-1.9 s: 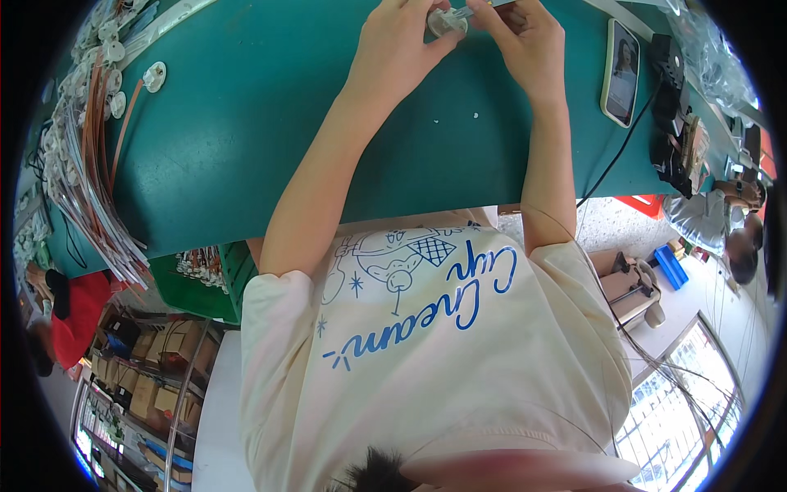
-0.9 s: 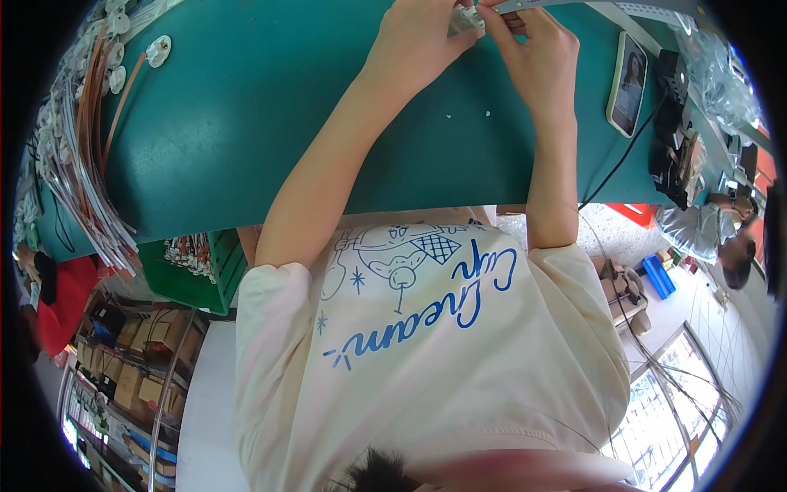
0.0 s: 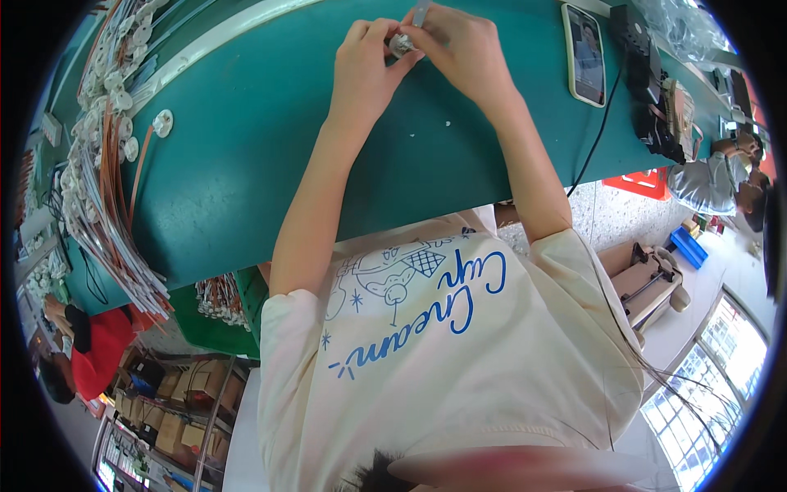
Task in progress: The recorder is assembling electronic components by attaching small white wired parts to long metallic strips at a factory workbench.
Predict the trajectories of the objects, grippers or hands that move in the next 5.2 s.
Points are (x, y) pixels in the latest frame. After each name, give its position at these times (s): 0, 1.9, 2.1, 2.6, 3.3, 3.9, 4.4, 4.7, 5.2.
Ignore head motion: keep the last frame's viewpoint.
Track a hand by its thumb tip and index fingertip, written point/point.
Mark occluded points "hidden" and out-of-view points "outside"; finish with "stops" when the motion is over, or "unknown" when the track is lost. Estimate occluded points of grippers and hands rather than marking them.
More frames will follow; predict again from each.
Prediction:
LED strip with round white base: hidden hidden hidden hidden (121, 85) outside (395, 49) (404, 51) (401, 45)
right hand: (414, 26)/(418, 21) (394, 45)/(391, 14) (395, 44)/(392, 14) (395, 46)/(389, 19) (386, 56)/(378, 31) (418, 35)/outside (457, 2)/outside (452, 5)/(447, 7) (454, 6)/(446, 16)

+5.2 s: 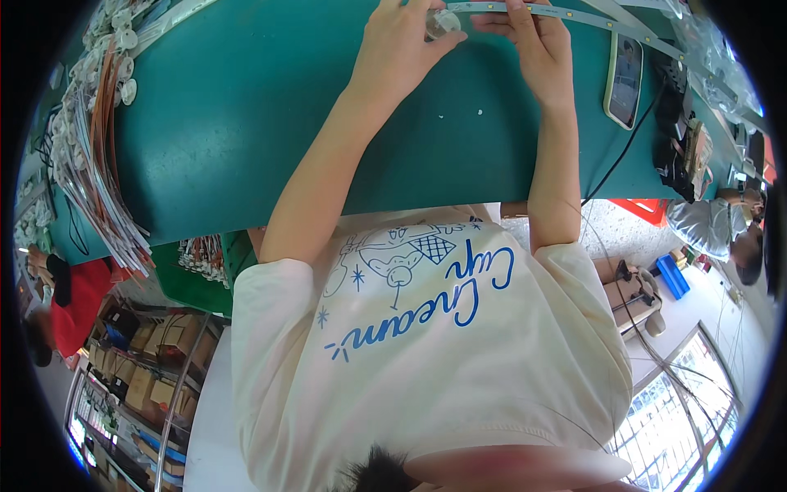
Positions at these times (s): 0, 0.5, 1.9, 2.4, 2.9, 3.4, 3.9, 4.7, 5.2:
LED strip with round white base: (445, 20) (446, 21) (451, 24) (455, 23) (458, 23) (455, 24) (459, 20) outside hidden
left hand: (458, 30)/(439, 6) (457, 30)/(441, 6) (457, 26)/(443, 11) (458, 25)/(443, 10) (457, 25)/(444, 12) (455, 25)/(446, 11) (464, 29)/(458, 9) unknown
right hand: outside/(499, 2) outside outside (478, 9)/(485, 10) (474, 11)/(489, 10) (470, 1)/outside (472, 1)/(484, 0) (416, 34)/(431, 5) (404, 43)/(416, 14)

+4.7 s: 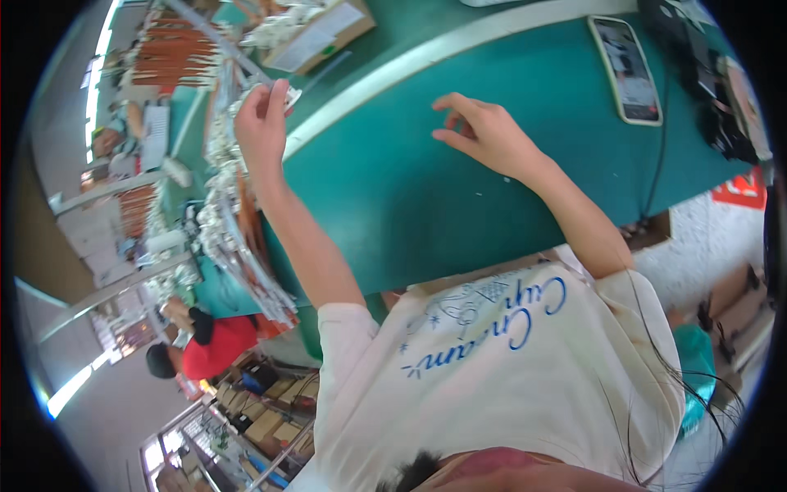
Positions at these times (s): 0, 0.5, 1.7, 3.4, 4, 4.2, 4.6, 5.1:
LED strip with round white base: (278, 93) (252, 18) hidden hidden hidden hidden hidden hidden
LED strip with round white base: hidden hidden (232, 205) (452, 105) (459, 100) (465, 101) (463, 105) (463, 108)
left hand: (276, 80)/(278, 87) (255, 18)/(231, 21) (237, 222)/(233, 224) (457, 105)/(435, 88) (463, 109)/(456, 96) (466, 108)/(457, 87) stops
right hand: (436, 138)/(437, 109) (434, 146)/(432, 120) (429, 154)/(423, 132) (504, 61)/(486, 65) (471, 81)/(470, 89) (476, 79)/(475, 79) (480, 67)/(483, 67) (486, 75)/(484, 66)

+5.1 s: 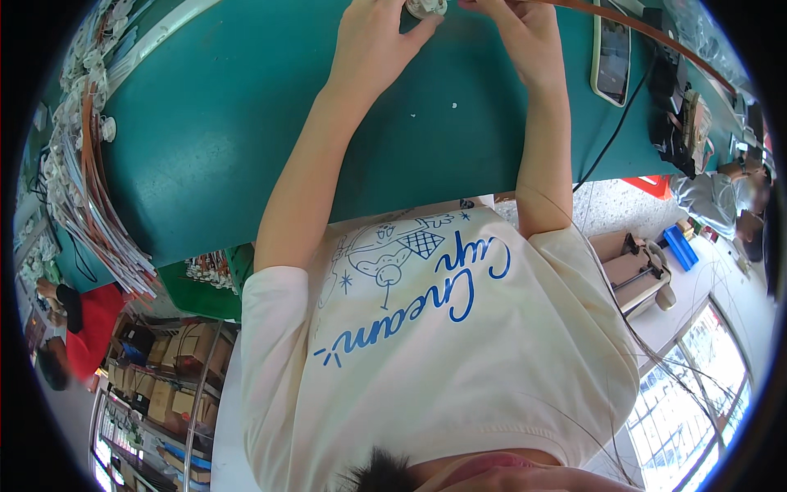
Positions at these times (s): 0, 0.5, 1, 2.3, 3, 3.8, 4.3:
LED strip with round white base: (427, 7) (426, 12) (415, 18) (429, 17) stops
left hand: (434, 12)/outside (434, 16)/outside (431, 25)/outside (433, 13)/outside (438, 16)/(423, 4) (437, 14)/outside (437, 14)/outside
right hand: outside outside outside outside outside (494, 14)/outside outside

